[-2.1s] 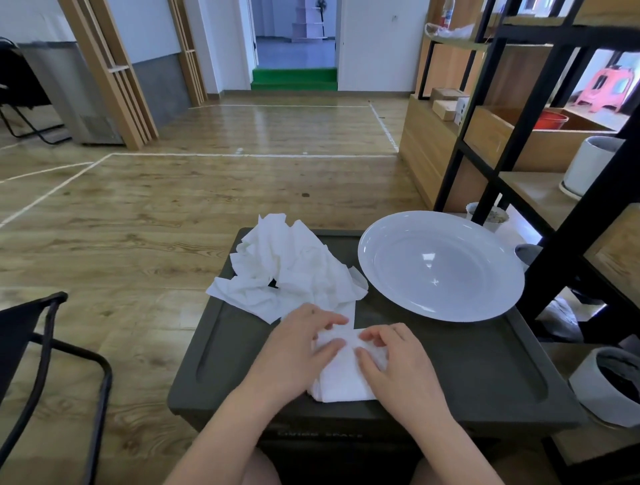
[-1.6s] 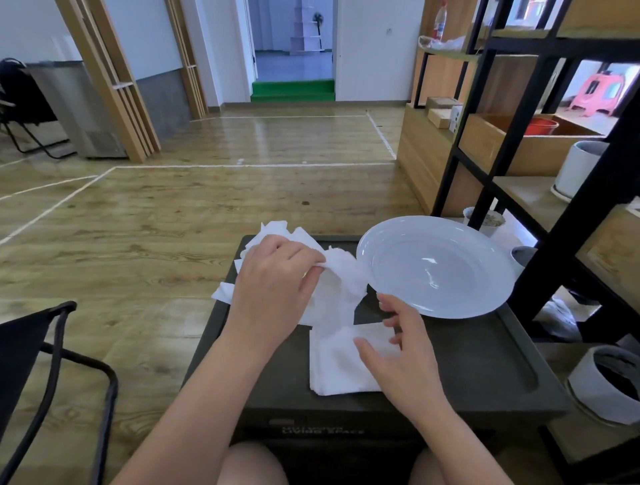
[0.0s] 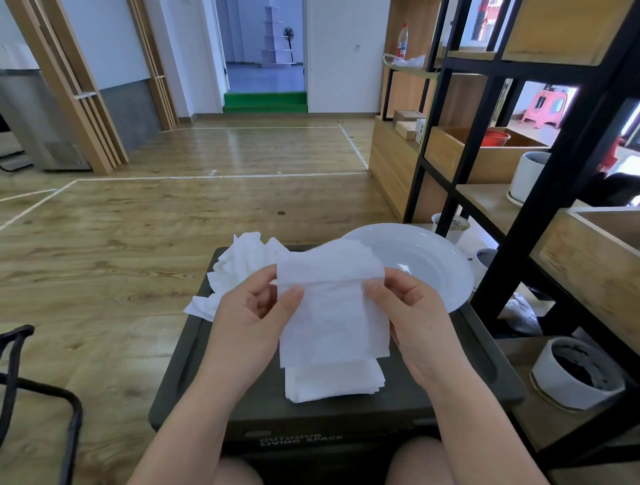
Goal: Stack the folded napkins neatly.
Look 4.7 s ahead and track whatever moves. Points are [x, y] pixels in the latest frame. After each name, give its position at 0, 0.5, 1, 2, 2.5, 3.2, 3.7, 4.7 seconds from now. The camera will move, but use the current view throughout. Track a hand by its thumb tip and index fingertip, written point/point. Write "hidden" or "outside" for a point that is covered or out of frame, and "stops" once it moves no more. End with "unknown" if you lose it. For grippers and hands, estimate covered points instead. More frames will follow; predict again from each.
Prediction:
white paper napkin: [333, 308] [332, 311] [325, 317] [323, 362] [330, 368] stops
white paper napkin: hidden hidden hidden hidden [294, 290] [307, 277] [318, 289] [314, 305]
left hand: [301, 286]/[305, 262] [303, 300]/[301, 288] [303, 300]/[305, 305] [301, 338]/[294, 321] [320, 357]/[315, 318] [308, 282]/[306, 291] [283, 257]/[290, 261] [293, 294]/[297, 282]
right hand: [364, 281]/[354, 269] [356, 298]/[370, 273] [359, 292]/[358, 298] [351, 325]/[353, 315] [332, 354]/[322, 323] [367, 335]/[358, 318] [345, 267]/[326, 275] [346, 289]/[344, 270]

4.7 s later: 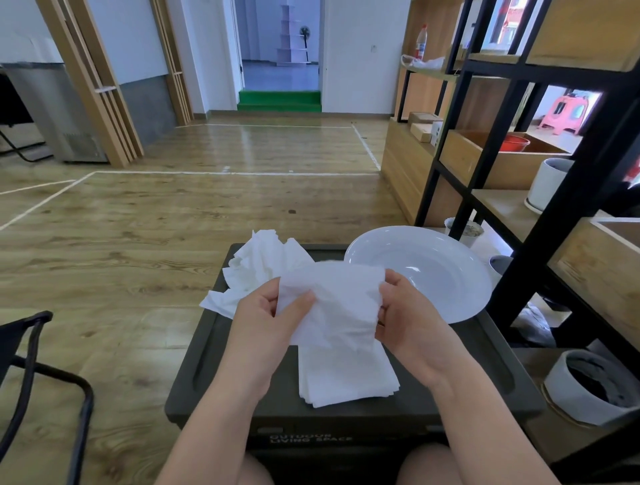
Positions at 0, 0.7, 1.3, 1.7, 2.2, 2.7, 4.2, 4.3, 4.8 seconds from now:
white paper napkin: [333, 305] [303, 278] [356, 275] [333, 287] [336, 301] [341, 339] [338, 330] [340, 344] [345, 366]
left hand: [313, 293]/[317, 281] [278, 254]/[301, 237] [340, 294]/[303, 237] [294, 250]/[305, 262] [302, 256]/[315, 266] [334, 305]/[333, 307] [316, 302]/[323, 302] [312, 315]/[320, 318] [314, 339]/[303, 339]
right hand: [367, 291]/[364, 271] [340, 273]/[307, 259] [353, 272]/[349, 253] [394, 273]/[419, 229] [374, 262]/[364, 276] [359, 310]/[349, 262] [367, 298]/[356, 307] [367, 308]/[358, 317] [370, 335]/[380, 344]

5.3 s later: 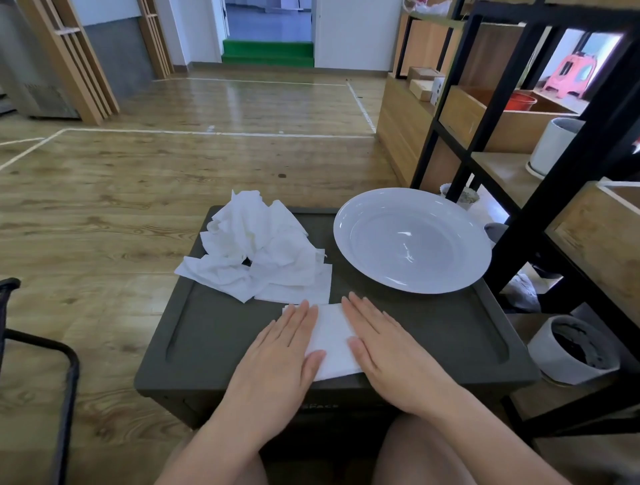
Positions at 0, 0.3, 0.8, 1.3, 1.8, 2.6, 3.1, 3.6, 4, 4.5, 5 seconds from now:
white paper napkin: hidden hidden [243, 222] [243, 214] [329, 243] [331, 335] [328, 340] [335, 343] stops
white paper napkin: hidden hidden hidden hidden hidden hidden hidden [289, 250] [289, 250] [316, 267] [301, 247]
left hand: [321, 344]/[314, 295] [319, 347]/[310, 294] [316, 337]/[313, 289] [242, 238]/[254, 222] [302, 232]/[298, 255] [300, 303]/[290, 322] [303, 330]/[310, 311] [308, 352]/[311, 308] [326, 277]/[304, 255] [318, 237]/[321, 248] [274, 194]/[297, 202]
right hand: [348, 331]/[342, 292] [351, 332]/[346, 292] [350, 330]/[359, 287] [355, 328]/[382, 275] [355, 286]/[368, 247] [361, 305]/[374, 329] [357, 319]/[343, 305] [351, 338]/[343, 297] [375, 321]/[368, 311] [349, 276]/[364, 221] [322, 241]/[305, 227]

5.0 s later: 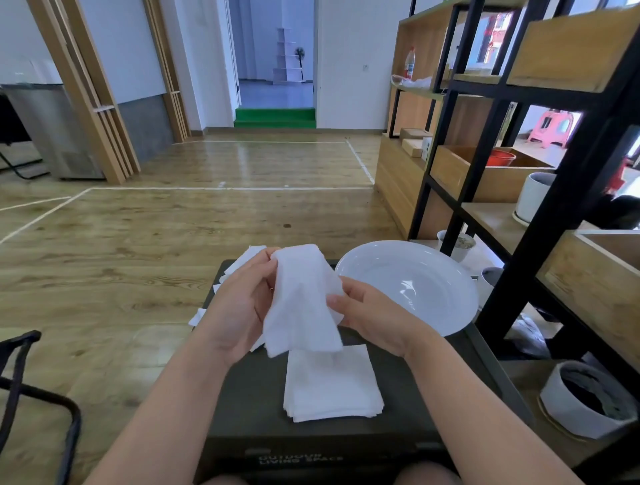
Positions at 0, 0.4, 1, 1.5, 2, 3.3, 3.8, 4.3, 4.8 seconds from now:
white paper napkin: [302, 300] [298, 310] [325, 321] [329, 330] [326, 353] [333, 388] stops
white paper napkin: hidden hidden hidden hidden hidden hidden hidden [341, 286] [342, 257]
white paper napkin: hidden hidden hidden hidden hidden [286, 288] [295, 296] [299, 282] [285, 302]
left hand: [279, 257]/[298, 264] [243, 274]/[291, 278] [316, 334]/[307, 300] [309, 323]/[314, 302] [297, 319]/[311, 326] [320, 361]/[316, 342] [282, 290]/[283, 286] [287, 238]/[292, 250] [265, 234]/[263, 233]
right hand: [320, 295]/[305, 282] [317, 289]/[309, 290] [350, 303]/[343, 305] [351, 317]/[351, 290] [354, 320]/[353, 346] [344, 383]/[338, 356] [354, 342]/[363, 316] [334, 269]/[344, 299] [368, 245]/[361, 268]

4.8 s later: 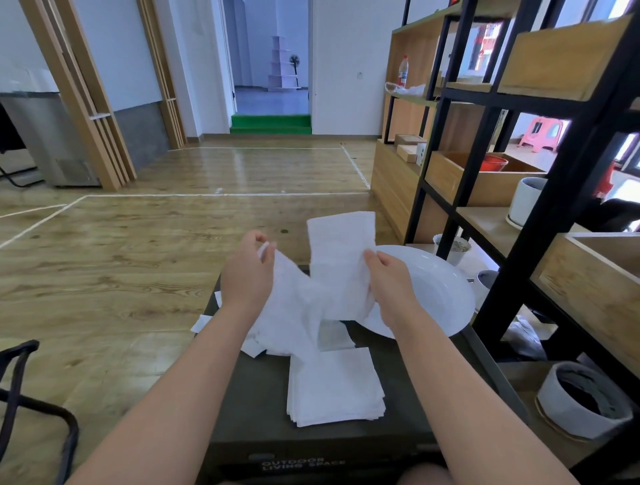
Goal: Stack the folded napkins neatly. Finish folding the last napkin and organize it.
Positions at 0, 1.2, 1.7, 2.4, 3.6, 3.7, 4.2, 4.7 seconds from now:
white paper napkin: [342, 263] [339, 327] [332, 340] [339, 370] [334, 393] stops
white paper napkin: [287, 308] [250, 317] [250, 317] [250, 317] [250, 317] [250, 317] [271, 307] [324, 361]
left hand: [266, 241]/[264, 241] [312, 297]/[315, 300] [308, 302]/[313, 306] [305, 341]/[307, 347] [327, 411]/[323, 364] [314, 388]/[310, 349] [268, 310]/[272, 318] [297, 296]/[282, 270]
right hand: [367, 250]/[360, 273] [362, 310]/[360, 287] [346, 319]/[336, 321] [364, 348]/[365, 361] [342, 400]/[337, 351] [343, 401]/[338, 353] [342, 377]/[341, 339] [338, 316]/[354, 271]

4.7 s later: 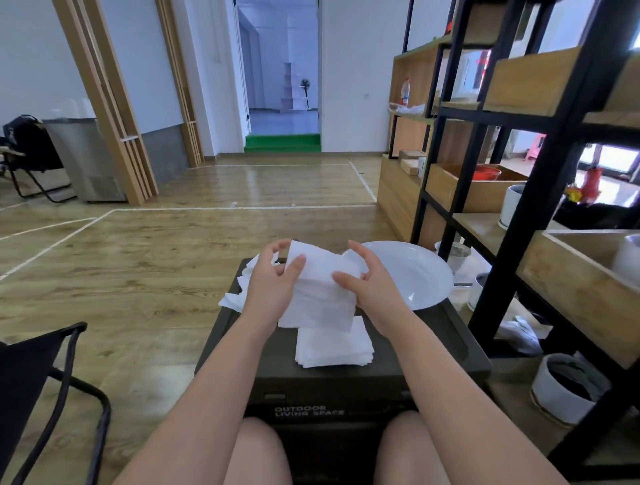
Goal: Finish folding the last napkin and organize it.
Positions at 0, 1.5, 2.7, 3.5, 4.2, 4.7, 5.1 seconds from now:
white paper napkin: [320, 287] [332, 311] [334, 315] [337, 313] [333, 327] [328, 333] [328, 333]
left hand: [303, 257]/[293, 240] [325, 287]/[324, 303] [324, 293]/[326, 294] [323, 290]/[325, 300] [320, 317]/[309, 306] [315, 317]/[300, 291] [335, 344]/[328, 318]
right hand: [333, 272]/[346, 243] [358, 289]/[357, 308] [359, 295]/[343, 302] [355, 290]/[350, 304] [351, 307]/[360, 292] [352, 313]/[357, 301] [329, 331]/[336, 317]

